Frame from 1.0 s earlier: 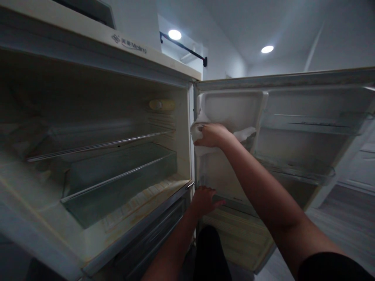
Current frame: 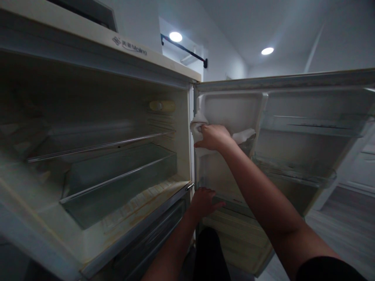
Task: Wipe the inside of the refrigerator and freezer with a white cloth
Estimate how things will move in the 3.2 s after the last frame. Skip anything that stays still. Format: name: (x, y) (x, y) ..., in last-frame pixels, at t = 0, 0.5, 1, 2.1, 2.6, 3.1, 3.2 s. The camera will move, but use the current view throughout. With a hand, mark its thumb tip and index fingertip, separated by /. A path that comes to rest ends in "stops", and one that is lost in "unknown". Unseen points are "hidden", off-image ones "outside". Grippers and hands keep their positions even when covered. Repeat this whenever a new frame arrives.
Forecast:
white cloth: (200, 130) (200, 129) (200, 129) (231, 137) (221, 137) (228, 138) (228, 138)
refrigerator door with clear shelves: (272, 148) (272, 147) (272, 147) (269, 148) (268, 148) (264, 146) (264, 147)
right hand: (195, 146)/(203, 135) (195, 145)/(203, 136) (195, 144)/(202, 135) (205, 136)/(203, 136) (224, 135)/(221, 134) (205, 130)/(203, 131) (206, 131)/(204, 132)

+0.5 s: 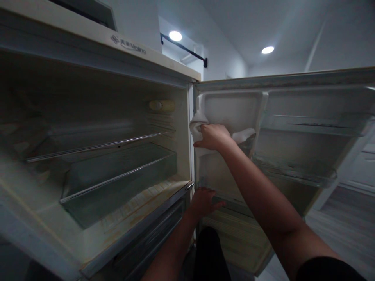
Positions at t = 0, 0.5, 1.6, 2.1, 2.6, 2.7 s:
white cloth: (200, 129) (200, 129) (231, 137) (221, 137) (228, 137) (228, 137)
refrigerator door with clear shelves: (272, 147) (272, 147) (270, 148) (268, 148) (264, 146) (264, 146)
right hand: (195, 145)/(203, 136) (194, 144)/(202, 135) (205, 136)/(203, 136) (224, 135)/(221, 134) (205, 129)/(203, 131) (206, 131)/(204, 131)

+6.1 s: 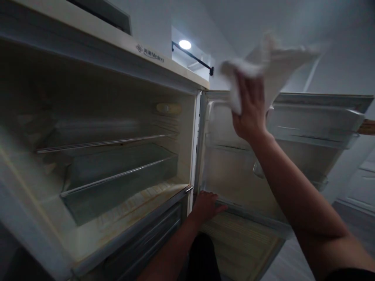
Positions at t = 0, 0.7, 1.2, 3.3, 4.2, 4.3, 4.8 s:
white cloth: (267, 72) (240, 120) (218, 114) outside (287, 122) (283, 123) (325, 105)
refrigerator door with clear shelves: (267, 157) (266, 155) (264, 156) (254, 156) (253, 152) (254, 153) (254, 156)
right hand: (227, 110)/(222, 92) (236, 120)/(235, 115) (227, 109)/(222, 110) (300, 121)/(285, 112) (287, 125)/(285, 131) (279, 126)/(272, 133) (334, 99)/(333, 108)

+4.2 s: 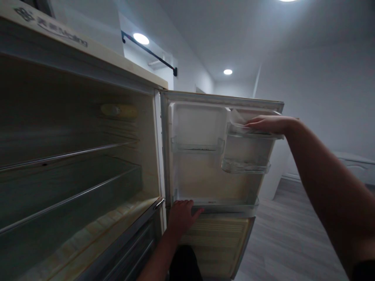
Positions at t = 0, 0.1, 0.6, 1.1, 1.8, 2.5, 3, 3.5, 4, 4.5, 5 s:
white cloth: (243, 123) (240, 124) (267, 108) (229, 134) (245, 136) (263, 134) (245, 116) (254, 125) (268, 138) (233, 163) (250, 157)
refrigerator door with clear shelves: (220, 152) (221, 153) (222, 156) (223, 157) (224, 157) (220, 153) (217, 152) (217, 151) (227, 157) (227, 157) (222, 150)
left hand: (202, 209)/(192, 207) (201, 209)/(192, 207) (196, 216)/(190, 211) (197, 215)/(190, 211) (197, 215)/(190, 210) (198, 212)/(191, 208) (203, 206)/(194, 207) (203, 206)/(195, 207) (194, 219)/(187, 214) (193, 221)/(183, 217) (199, 212)/(190, 211)
right hand: (243, 126)/(243, 131) (237, 127)/(233, 134) (272, 103)/(272, 111) (234, 141)/(233, 125) (244, 142)/(246, 127) (266, 139)/(265, 130) (245, 118)/(250, 127) unknown

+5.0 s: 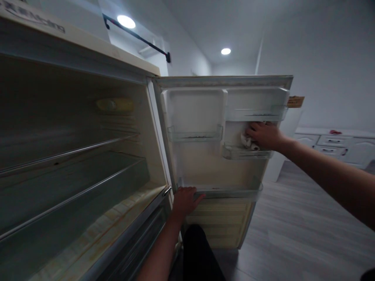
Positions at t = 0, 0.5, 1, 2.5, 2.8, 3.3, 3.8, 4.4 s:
white cloth: (250, 140) (229, 141) hidden (247, 146) (254, 153) (251, 156) (228, 158) (179, 156)
left hand: (204, 195)/(195, 195) (205, 193)/(196, 194) (198, 202)/(191, 199) (206, 190)/(199, 191) (205, 193)/(198, 193) (205, 194)/(197, 195) (204, 195)/(196, 195) (202, 198)/(194, 198)
right hand: (252, 138)/(247, 134) (229, 150)/(222, 149) unknown

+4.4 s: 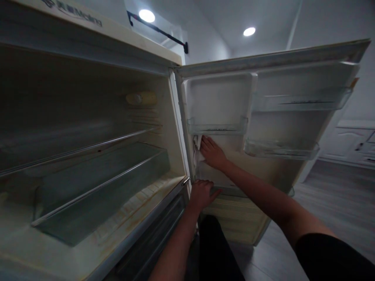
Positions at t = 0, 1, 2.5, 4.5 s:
white cloth: (199, 148) (259, 172) (202, 173) (222, 189)
right hand: (202, 158)/(197, 147) (265, 174)/(259, 162) (212, 181)/(206, 179) (213, 187)/(211, 190)

